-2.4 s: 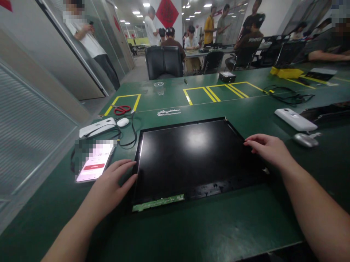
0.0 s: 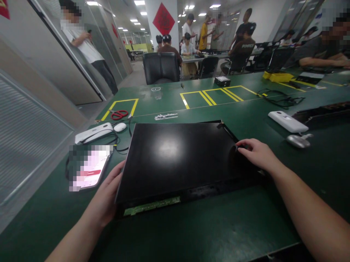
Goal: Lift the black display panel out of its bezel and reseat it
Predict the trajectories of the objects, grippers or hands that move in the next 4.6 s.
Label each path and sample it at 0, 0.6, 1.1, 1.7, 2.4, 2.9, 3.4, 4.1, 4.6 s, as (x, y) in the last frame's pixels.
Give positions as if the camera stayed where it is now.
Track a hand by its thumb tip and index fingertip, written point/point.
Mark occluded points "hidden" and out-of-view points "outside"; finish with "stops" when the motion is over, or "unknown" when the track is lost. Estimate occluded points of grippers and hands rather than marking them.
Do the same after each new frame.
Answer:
black display panel: (183, 155) (182, 156) (181, 154) (180, 149) (229, 135) (265, 124) (268, 122) (262, 124) (260, 123)
left hand: (131, 170)/(132, 160) (132, 178)/(132, 161) (132, 174)/(133, 159) (129, 176)/(128, 159) (121, 173)/(129, 159) (138, 187)/(143, 169) stops
right hand: (238, 148)/(235, 147) (238, 149)/(235, 148) (239, 148)/(235, 145) (242, 138)/(238, 139) unknown

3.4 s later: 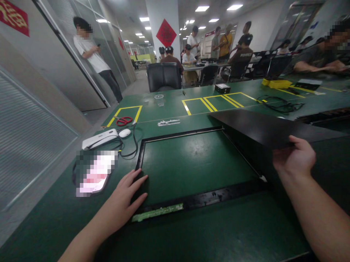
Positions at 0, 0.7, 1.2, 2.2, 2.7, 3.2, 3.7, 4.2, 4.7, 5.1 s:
black display panel: (268, 128) (263, 129) (261, 129) (224, 141) (200, 163) (181, 164) (175, 164) (174, 165) (175, 165) (182, 164)
left hand: (143, 193)/(148, 177) (143, 192)/(149, 176) (144, 192)/(148, 177) (123, 170)/(131, 163) (121, 173)/(132, 165) (112, 177)/(117, 162) (114, 177)/(117, 162) (120, 175)/(113, 159) (124, 174)/(120, 159) (133, 176)/(129, 160)
right hand: (285, 138)/(291, 138) (270, 143)/(280, 141) (268, 143)/(275, 139) (267, 149)/(262, 142) (258, 152)/(249, 145) (250, 148)/(242, 139) (247, 148)/(241, 139) (250, 146)/(245, 140) (248, 145)/(243, 142) (248, 143)/(245, 142)

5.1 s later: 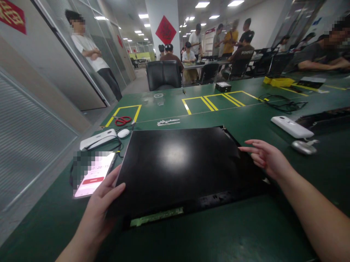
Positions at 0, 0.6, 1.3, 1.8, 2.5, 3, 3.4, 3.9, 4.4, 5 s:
black display panel: (182, 166) (183, 165) (188, 164) stops
left hand: (131, 180)/(127, 162) (132, 179)/(128, 162) (140, 181)/(135, 163) (142, 182)/(137, 164) (140, 177)/(138, 166) (140, 179)/(137, 165) (141, 182)/(138, 166) (142, 182)/(138, 165) (141, 180)/(139, 166) (138, 178)/(138, 164)
right hand: (251, 144)/(247, 143) (250, 144)/(247, 143) (249, 145)/(248, 145) (241, 149)/(240, 150) (237, 154)/(237, 151) stops

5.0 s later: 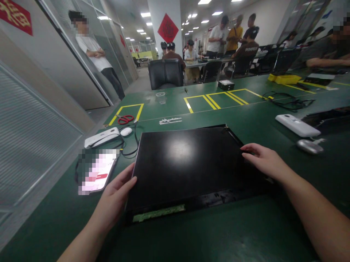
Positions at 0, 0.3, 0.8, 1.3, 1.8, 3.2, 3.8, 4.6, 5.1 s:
left hand: (140, 175)/(140, 162) (140, 178)/(140, 167) (142, 178)/(144, 170) (142, 179)/(144, 169) (145, 185)/(145, 169) (141, 201)/(156, 195) (141, 201)/(156, 196) (137, 181)/(136, 171) (138, 182)/(140, 172)
right hand: (242, 153)/(240, 151) (243, 153)/(241, 152) (243, 153)/(241, 152) (243, 153)/(242, 153) (243, 153)/(242, 153) (242, 154)/(241, 154) (242, 154)/(241, 153) (250, 150)/(249, 149) (244, 152)/(242, 149)

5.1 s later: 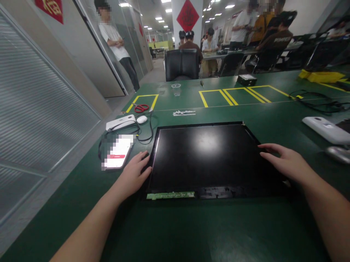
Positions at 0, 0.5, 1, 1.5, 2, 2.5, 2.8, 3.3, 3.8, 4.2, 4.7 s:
black display panel: (208, 155) (208, 154) (207, 152) (206, 152) (202, 151) (200, 154) (200, 153) (194, 152) (196, 146) (207, 142) (229, 135)
left hand: (151, 166)/(153, 157) (150, 162)/(155, 153) (152, 161)/(149, 149) (153, 161)/(150, 151) (160, 165)/(152, 152) (157, 165)/(154, 152) (143, 152)/(154, 150) (144, 167)/(149, 144) (145, 168)/(140, 141) (128, 162)/(131, 142) (142, 154)/(152, 149)
right hand: (261, 152)/(258, 149) (259, 152)/(257, 149) (260, 152)/(257, 149) (259, 152)/(257, 150) (259, 152)/(257, 150) (259, 152)/(256, 149) (259, 152)/(255, 149) (256, 153)/(253, 148) (259, 147)/(256, 144) (286, 142)/(273, 137) (306, 145)/(313, 142)

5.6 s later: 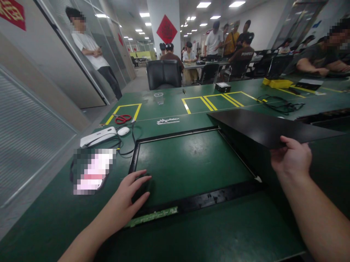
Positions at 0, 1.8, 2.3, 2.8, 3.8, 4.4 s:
black display panel: (268, 127) hidden (197, 162) (173, 169) (167, 169) (168, 169)
left hand: (146, 190)/(152, 178) (111, 166)/(125, 162) (115, 176)/(129, 167) unknown

